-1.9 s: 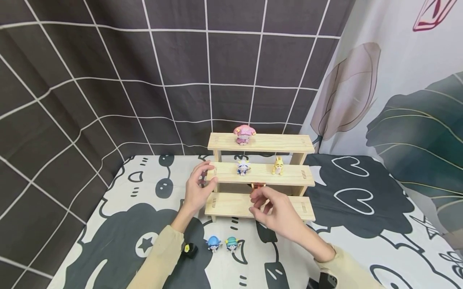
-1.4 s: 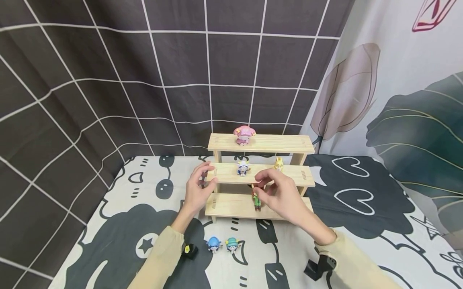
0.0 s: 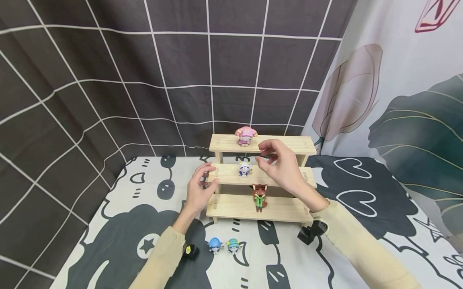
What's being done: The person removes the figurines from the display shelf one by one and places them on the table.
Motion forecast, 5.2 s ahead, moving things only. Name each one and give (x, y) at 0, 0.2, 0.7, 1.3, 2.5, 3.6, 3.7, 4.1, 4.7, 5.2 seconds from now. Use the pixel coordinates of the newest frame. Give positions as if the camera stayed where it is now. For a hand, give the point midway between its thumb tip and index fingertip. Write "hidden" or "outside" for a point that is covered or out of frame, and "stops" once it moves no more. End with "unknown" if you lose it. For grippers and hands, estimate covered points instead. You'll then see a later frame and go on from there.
pink figurine: (246, 136) (246, 136) (246, 136) (246, 135) (246, 135) (247, 136) (247, 137) (248, 137) (251, 141) (253, 146)
right hand: (262, 154) (262, 151) (263, 143) (257, 137) (250, 135) (250, 135) (250, 136) (252, 137) (253, 141) (256, 146)

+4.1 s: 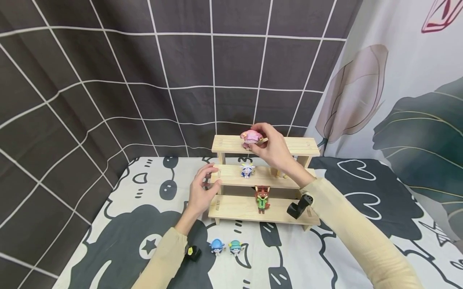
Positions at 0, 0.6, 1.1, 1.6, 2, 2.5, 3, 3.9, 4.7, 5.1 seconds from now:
pink figurine: (251, 138) (253, 142) (256, 147) (257, 153) (258, 162) (259, 171) (260, 182) (260, 201) (261, 214) (261, 220)
right hand: (254, 138) (256, 142) (259, 147) (259, 155) (261, 163) (262, 172) (263, 183) (263, 202) (263, 216) (262, 222)

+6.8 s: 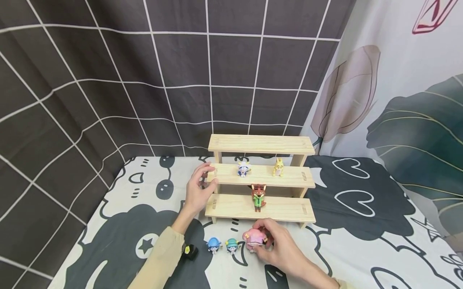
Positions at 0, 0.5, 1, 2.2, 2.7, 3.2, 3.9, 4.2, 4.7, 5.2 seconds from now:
right hand: (257, 242) (256, 244) (255, 246) (254, 250) (254, 251) (255, 250) (267, 237) (270, 230) (275, 216) (280, 203)

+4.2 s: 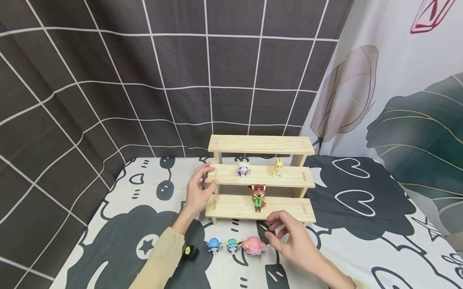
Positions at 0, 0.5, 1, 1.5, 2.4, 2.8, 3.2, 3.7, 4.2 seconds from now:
right hand: (270, 229) (275, 216) (280, 203) (286, 190) (290, 173) (289, 170) (287, 169) stops

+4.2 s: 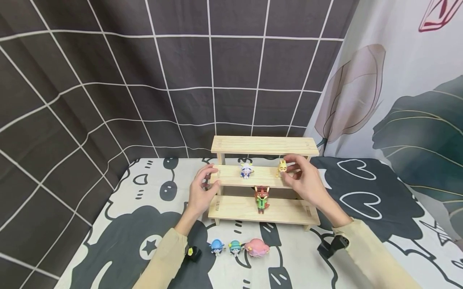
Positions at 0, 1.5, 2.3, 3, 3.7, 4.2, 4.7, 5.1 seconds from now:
yellow rabbit figurine: (282, 169) (283, 171) (282, 178) (282, 188) (280, 200) (279, 209) (280, 218) (281, 224)
right hand: (288, 168) (289, 171) (288, 179) (288, 189) (285, 201) (284, 211) (285, 221) (285, 228)

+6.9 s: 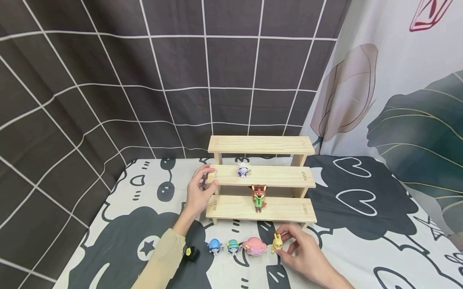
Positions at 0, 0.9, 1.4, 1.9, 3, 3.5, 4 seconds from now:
right hand: (281, 245) (280, 247) (282, 246) (289, 234) (277, 193) (269, 181) (263, 173)

